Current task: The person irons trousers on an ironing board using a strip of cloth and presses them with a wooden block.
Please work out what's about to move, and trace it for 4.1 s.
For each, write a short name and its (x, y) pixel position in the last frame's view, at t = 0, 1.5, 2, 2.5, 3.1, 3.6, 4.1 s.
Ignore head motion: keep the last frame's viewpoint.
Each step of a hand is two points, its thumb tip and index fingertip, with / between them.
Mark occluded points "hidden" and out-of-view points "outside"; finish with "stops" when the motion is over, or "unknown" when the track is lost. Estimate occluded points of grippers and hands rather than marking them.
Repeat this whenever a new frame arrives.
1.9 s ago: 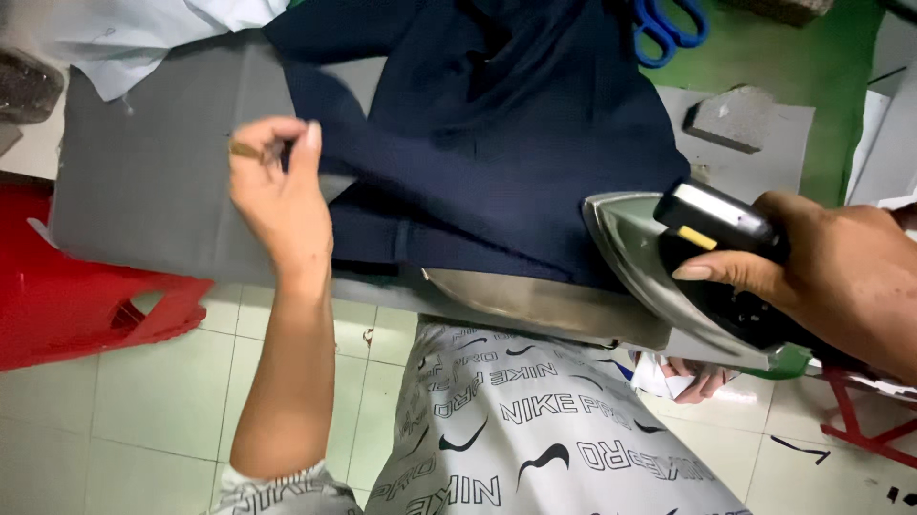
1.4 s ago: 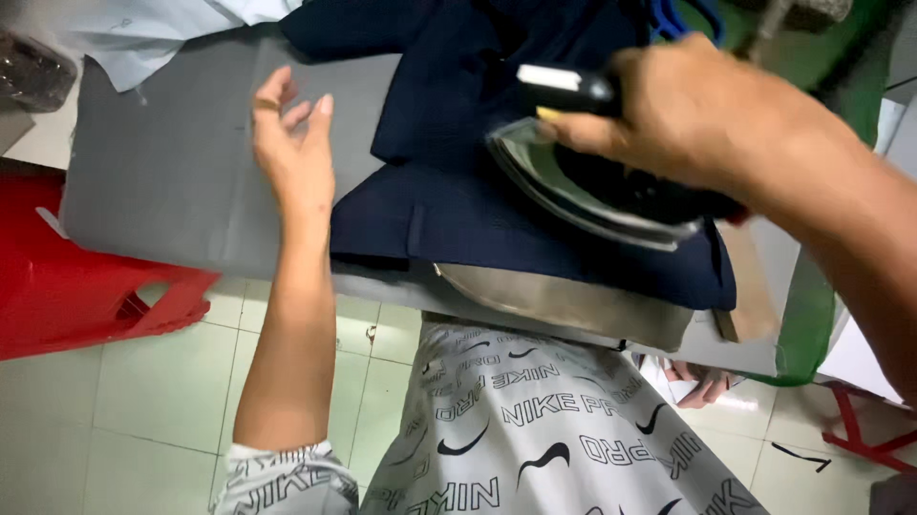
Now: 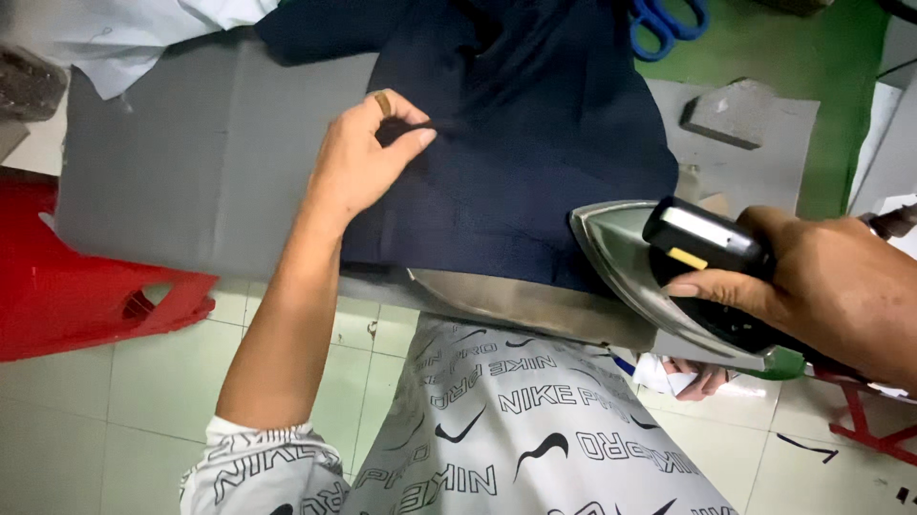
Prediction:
steam iron: (691, 290) (613, 282) (641, 281) (708, 289) (789, 279) (795, 30) (799, 29)
navy cloth strip: (509, 193) (478, 284) (465, 255) (493, 231) (528, 186) (181, 123) (333, 134)
left hand: (426, 137)/(420, 134) (446, 357)/(443, 359) (385, 283)/(395, 279) (396, 209)/(395, 207) (447, 95)/(448, 95) (122, 114)/(128, 125) (373, 140)/(359, 109)
right hand: (681, 290)/(741, 261) (581, 299)/(665, 270) (645, 308)/(713, 263) (719, 295)/(781, 289) (787, 258)/(821, 252) outside unknown

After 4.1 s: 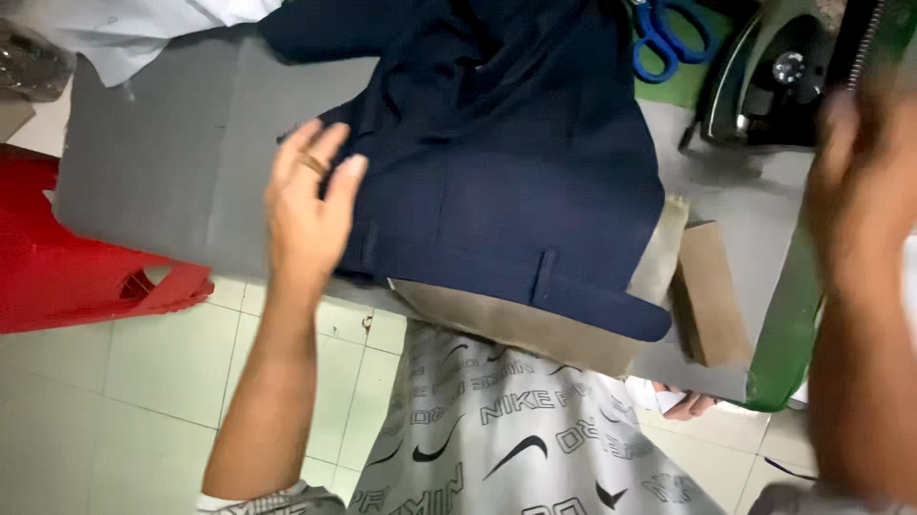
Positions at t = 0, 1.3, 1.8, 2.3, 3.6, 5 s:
navy trousers: (502, 164) (502, 164) (502, 164) (502, 164) (508, 166) (491, 216)
wooden block: (711, 293) (473, 213) (736, 301) hidden hidden hidden
beige pressing cushion: (516, 323) (516, 323) (516, 323) (519, 320) (537, 311) hidden
left hand: (353, 164)/(341, 132) (373, 228)/(357, 173) (421, 290)/(410, 217) (372, 260)/(406, 210) (384, 270)/(422, 222) (390, 144)/(380, 137)

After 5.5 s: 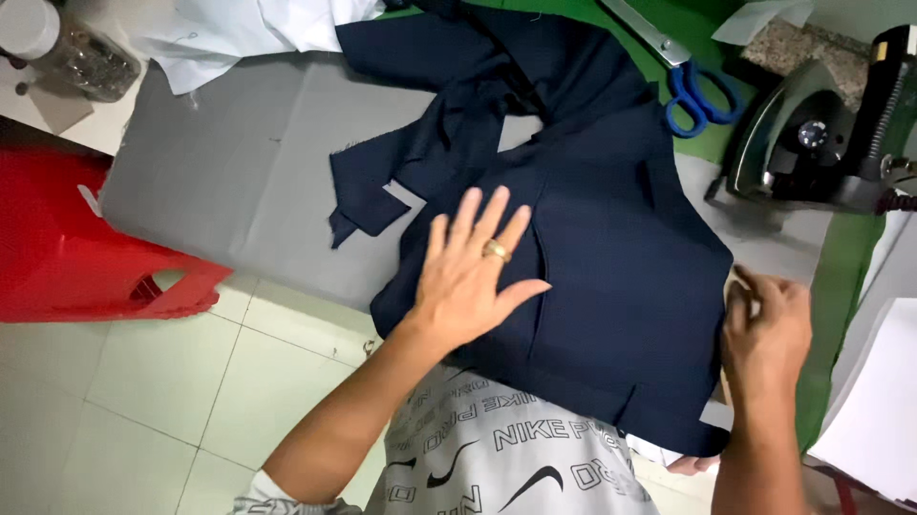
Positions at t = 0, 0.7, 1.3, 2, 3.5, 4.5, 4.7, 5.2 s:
steam iron: (814, 136) (814, 136) (814, 136) (814, 136) (786, 221) (491, 172) (524, 194) (631, 260)
navy cloth strip: (372, 175) (372, 175) (391, 158) (628, 400) (597, 261) stops
left hand: (546, 285)/(530, 210) (542, 176)/(532, 159) (397, 142)/(383, 133) (427, 303)/(467, 287) (539, 221)/(535, 171) (651, 404)/(651, 325) (637, 404)/(660, 350) (604, 395)/(608, 343)
right hand: (742, 287)/(742, 268) (509, 364)/(534, 283) (502, 328)/(540, 247) (791, 464)/(788, 486) (816, 186)/(848, 209) (391, 137)/(493, 134) (423, 160)/(531, 158) (560, 212)/(649, 209)

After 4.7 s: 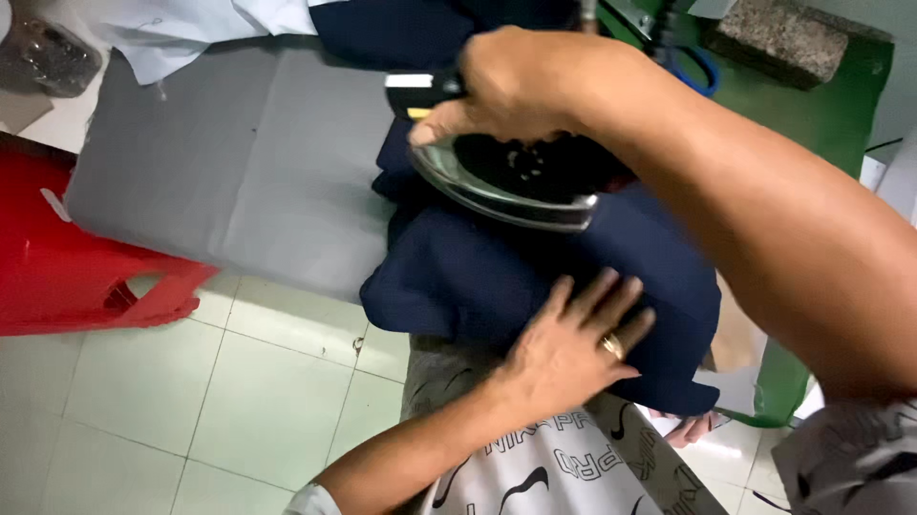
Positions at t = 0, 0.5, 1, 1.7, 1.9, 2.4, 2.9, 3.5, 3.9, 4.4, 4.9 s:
steam iron: (516, 164) (621, 217) (668, 267) (600, 210) (566, 202) (801, 288) (789, 108) stops
navy trousers: (537, 257) (537, 257) (537, 257) (537, 257) (537, 257) (537, 257) (537, 257) (537, 257) (537, 257) (537, 257) (564, 214)
navy cloth strip: (616, 246) (616, 246) (616, 246) (448, 174) (424, 150) (606, 297) (184, 75) (292, 150) stops
wooden block: (735, 332) (735, 332) (735, 332) (735, 332) (735, 332) (735, 332) (735, 332) (736, 280) (827, 176) (591, 132) (743, 294)
left hand: (632, 376)/(652, 320) (600, 368)/(602, 315) (483, 193)/(484, 161) (427, 145)/(409, 149) (420, 117)/(406, 128) (489, 287)/(487, 296) (100, 159)/(100, 165) (468, 208)/(464, 170) (476, 223)/(484, 172) (451, 201)/(451, 167) (425, 201)/(417, 227)
right hand: (410, 135)/(520, 130) (552, 182)/(639, 177) (637, 243)/(700, 239) (539, 167)/(626, 177) (494, 176)/(571, 165) (813, 237)/(845, 265) (850, 17)/(833, 62) (716, 286)/(733, 242) (750, 282)/(822, 229) (545, 163)/(540, 112) (720, 291)/(753, 266)

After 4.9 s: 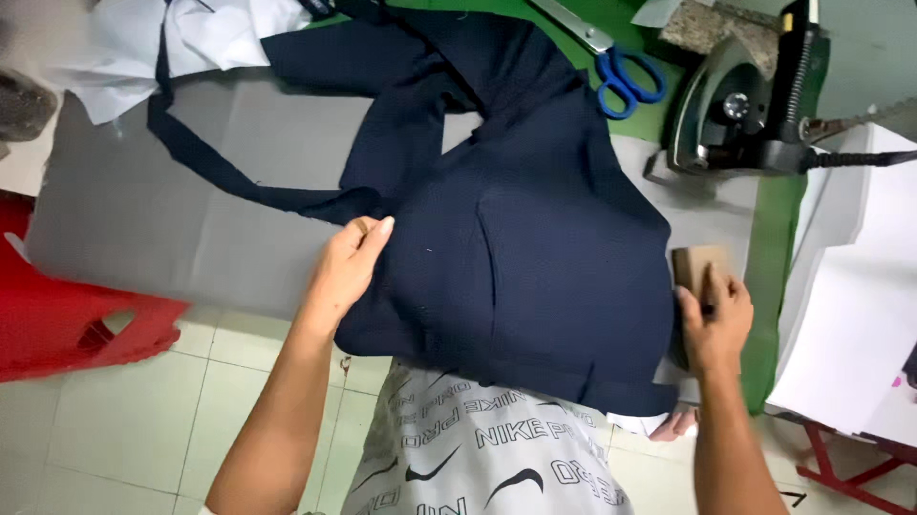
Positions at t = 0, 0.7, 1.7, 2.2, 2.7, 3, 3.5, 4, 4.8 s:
navy trousers: (509, 236) (531, 243) (527, 247) (528, 248) (517, 218) stops
navy cloth strip: (236, 183) (236, 183) (236, 183) (236, 183) (236, 183) (236, 183) (224, 180) (307, 210) (505, 281)
wooden block: (702, 293) (716, 308) stops
left hand: (385, 225)/(380, 251) (364, 325)/(339, 344) (412, 340)/(429, 339) (385, 350)/(339, 333) (449, 245)/(451, 206) (507, 311)/(513, 259) (326, 206)/(326, 179) (418, 376)/(442, 387) (341, 196)/(348, 203)
right hand: (684, 291)/(713, 264) (716, 324)/(692, 314) (662, 389)/(651, 371) (692, 351)/(693, 337) (464, 372)/(472, 292) (521, 308)/(545, 241) (547, 296)/(582, 237) (456, 410)/(460, 296) (653, 359)/(669, 363)

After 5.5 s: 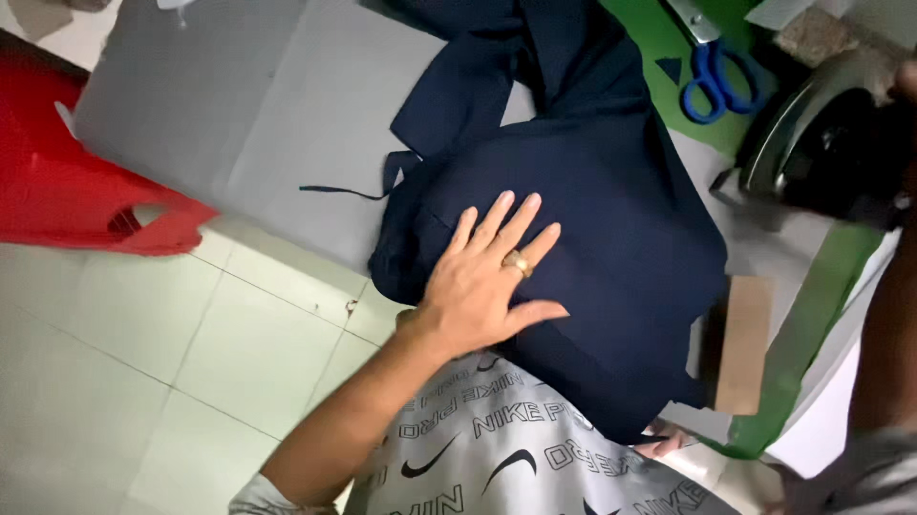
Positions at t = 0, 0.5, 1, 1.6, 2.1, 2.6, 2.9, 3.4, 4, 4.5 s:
steam iron: (701, 225) (582, 301) (463, 215) (566, 316) (563, 426) (522, 340) (497, 268) (451, 209) (524, 277) (576, 412)
navy cloth strip: (573, 279) (573, 279) (573, 279) (573, 279) (573, 279) (461, 193) (410, 160) (353, 184) (353, 184) (496, 240)
left hand: (566, 312)/(560, 228) (426, 175)/(434, 147) (683, 436)/(668, 394) outside/(681, 496) (452, 185)/(461, 155) (445, 149)/(415, 158) (386, 126)/(378, 122) (551, 391)/(590, 395) (380, 249)/(391, 237) (456, 157)/(434, 168)

